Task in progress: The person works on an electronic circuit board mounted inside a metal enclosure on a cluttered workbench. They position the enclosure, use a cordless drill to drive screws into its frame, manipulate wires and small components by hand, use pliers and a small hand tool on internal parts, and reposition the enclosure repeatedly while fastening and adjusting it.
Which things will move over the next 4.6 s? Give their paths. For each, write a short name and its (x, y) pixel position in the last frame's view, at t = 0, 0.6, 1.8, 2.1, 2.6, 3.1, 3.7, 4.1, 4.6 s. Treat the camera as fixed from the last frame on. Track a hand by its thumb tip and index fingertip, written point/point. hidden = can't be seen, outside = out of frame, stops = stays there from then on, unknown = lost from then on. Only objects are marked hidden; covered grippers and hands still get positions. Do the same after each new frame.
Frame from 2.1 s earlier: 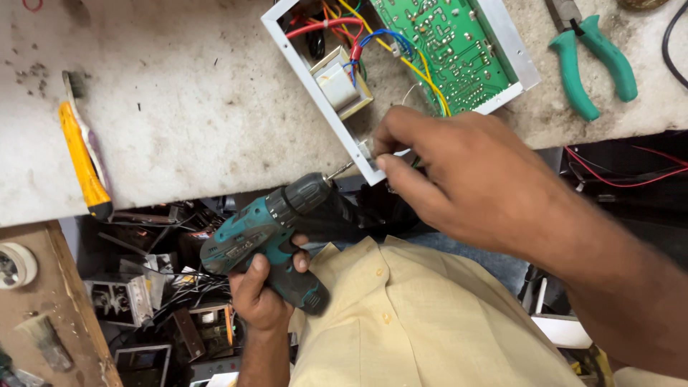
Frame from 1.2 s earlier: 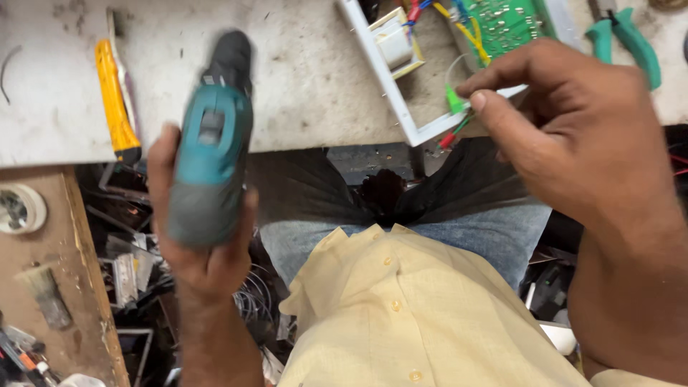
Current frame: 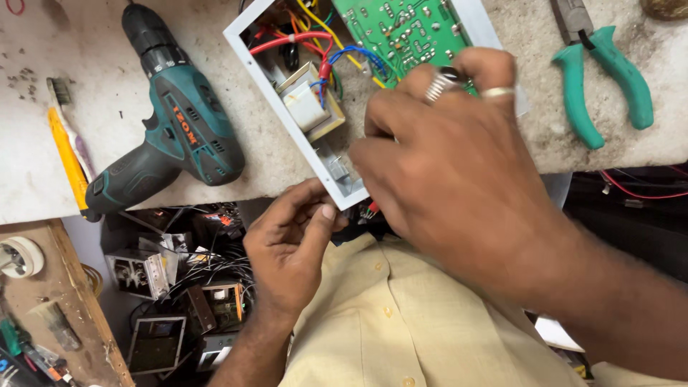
metal enclosure with circuit board: (371, 67) (388, 51) (373, 69) (371, 97) (425, 147) (450, 152) (448, 156) (450, 164) (388, 164)
left hand: (327, 209)/(326, 182) (341, 211)/(339, 170) (339, 180)/(333, 175) (325, 202)/(332, 193) (312, 227)/(330, 205) (314, 226)/(335, 203) (312, 226)/(340, 204) (316, 225)/(345, 206) (305, 213)/(343, 205)
right hand: (368, 166)/(374, 168) (367, 166)/(365, 149) (427, 181)/(440, 167) (502, 192)/(518, 181) (374, 207)/(370, 191) (383, 214)/(376, 197) (400, 202)/(387, 196) (394, 222)/(389, 210) (365, 227)/(368, 204)

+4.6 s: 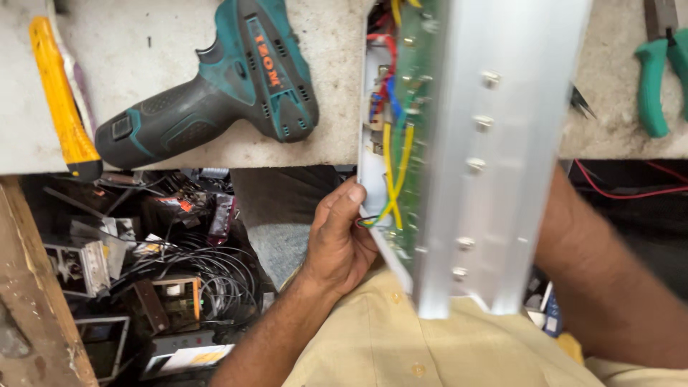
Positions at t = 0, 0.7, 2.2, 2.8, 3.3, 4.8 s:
metal enclosure with circuit board: (462, 140) (252, 133) (261, 120) (253, 132) (259, 134) (260, 129)
black metal tweezers: (581, 102) (581, 102) (595, 67) (496, 213) (471, 228) (480, 202)
left hand: (352, 188)/(386, 184) (289, 221)/(340, 224) (322, 197)/(359, 199) (314, 200)/(350, 201) (315, 205)/(350, 208) (325, 199)/(356, 206)
right hand: (440, 202)/(442, 179) (400, 207)/(389, 182) (544, 94)/(565, 77) (433, 226)/(460, 196) (430, 235)/(447, 206) (437, 216)/(452, 189)

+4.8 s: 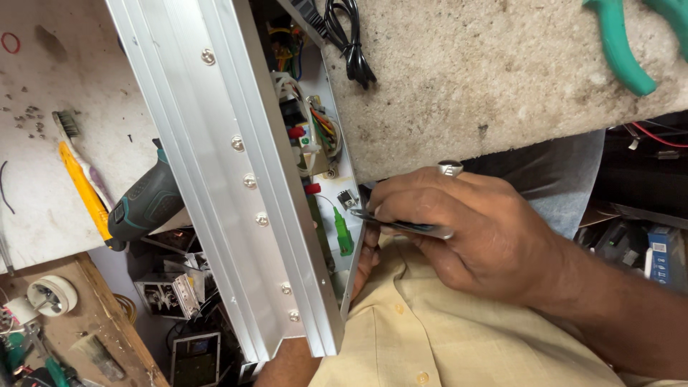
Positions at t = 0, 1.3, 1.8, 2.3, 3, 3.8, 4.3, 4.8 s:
metal enclosure with circuit board: (249, 172) (266, 159) (281, 149) (277, 152) (277, 148) stops
black metal tweezers: (402, 225) (449, 201) (400, 223) (404, 233) (443, 190) (434, 187) (422, 185) (424, 180)
left hand: (323, 220)/(356, 221) (330, 208)/(361, 211) (331, 200)/(361, 201) (326, 198)/(356, 198) (330, 203)/(354, 203) (336, 203)/(358, 200) (333, 200)/(356, 199) (335, 196)/(356, 198)
right hand: (395, 233)/(389, 209) (431, 214)/(433, 199) (398, 238)/(370, 198) (400, 251)/(355, 192) (434, 200)/(426, 191) (414, 194)/(424, 179) (404, 192)/(411, 180) (406, 186)/(413, 175)

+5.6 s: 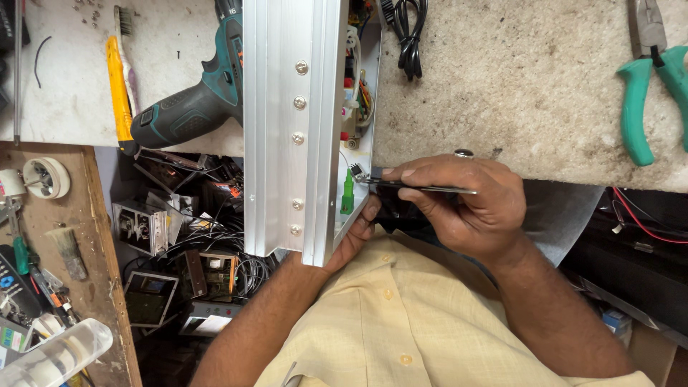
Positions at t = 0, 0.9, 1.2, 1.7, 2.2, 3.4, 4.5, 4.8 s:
metal enclosure with circuit board: (306, 120) (304, 120) (302, 121) (300, 121) (303, 120) (297, 114) stops
black metal tweezers: (419, 187) (417, 187) (423, 188) (419, 186) (417, 183) (498, 53) stops
right hand: (403, 189)/(416, 180) (399, 189)/(409, 179) (403, 192)/(414, 179) (398, 189)/(409, 178) (397, 188)/(407, 180) (371, 191)/(366, 162) (378, 193)/(364, 169) (373, 187)/(361, 165)

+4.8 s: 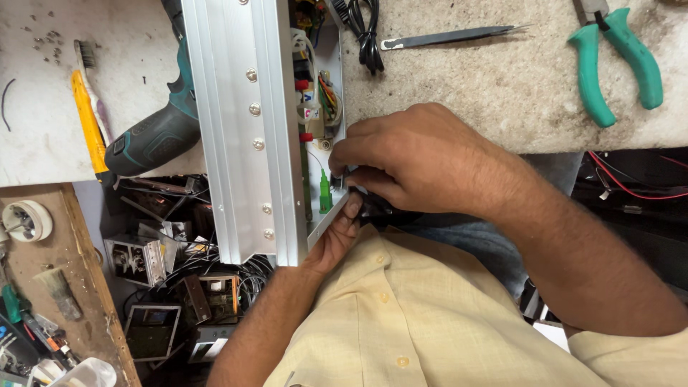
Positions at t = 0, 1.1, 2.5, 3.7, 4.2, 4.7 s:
teal and black cordless drill: (181, 114) (181, 114) (195, 95) (252, 288) stops
metal enclosure with circuit board: (267, 123) (331, 103) (474, 109) (491, 107) (489, 111) (486, 115)
left hand: (313, 180)/(341, 176) (312, 186)/(337, 172) (198, 124)/(147, 50) (287, 301)/(260, 245) (283, 302)/(255, 245) (283, 301)/(253, 245)
right hand: (354, 183)/(340, 164) (362, 186)/(351, 162) (440, 196)/(426, 193) (456, 188)/(445, 195) (450, 193)/(437, 200) (449, 198)/(434, 203)

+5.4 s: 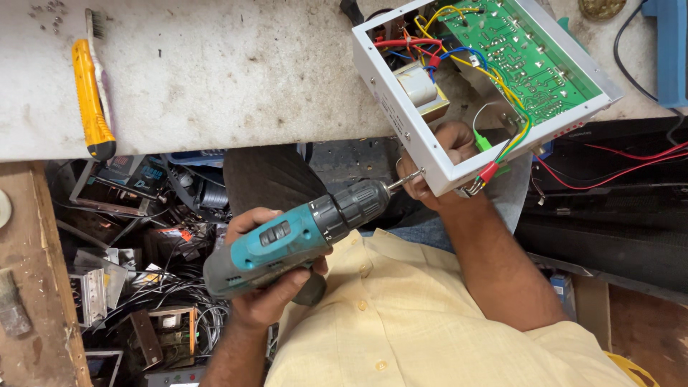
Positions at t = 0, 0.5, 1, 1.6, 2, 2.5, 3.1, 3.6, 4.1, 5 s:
teal and black cordless drill: (286, 243) (283, 241) (275, 244) (269, 243) (266, 242) (269, 241) (276, 241) (286, 236) (286, 236) (237, 216)
metal enclosure with circuit board: (480, 86) (476, 90) (468, 90) (430, 118) (428, 118) (432, 117) (451, 103) (463, 100) (463, 99) (413, 122)
left hand: (305, 272)/(273, 215) (301, 271)/(264, 222) (294, 272)/(273, 213) (285, 268)/(275, 210) (283, 266)/(277, 210) (287, 265)/(280, 211) (292, 267)/(281, 211) (304, 262)/(289, 213) (305, 260)/(294, 211) (248, 241)/(264, 205)
right hand: (450, 160)/(439, 164) (442, 170)/(433, 171) (431, 181)/(416, 177) (401, 207)/(399, 193) (398, 210)/(388, 185) (403, 206)/(404, 187) (426, 208)/(412, 188) (414, 190)/(404, 187) (430, 191)/(406, 182) (367, 214)/(369, 182)

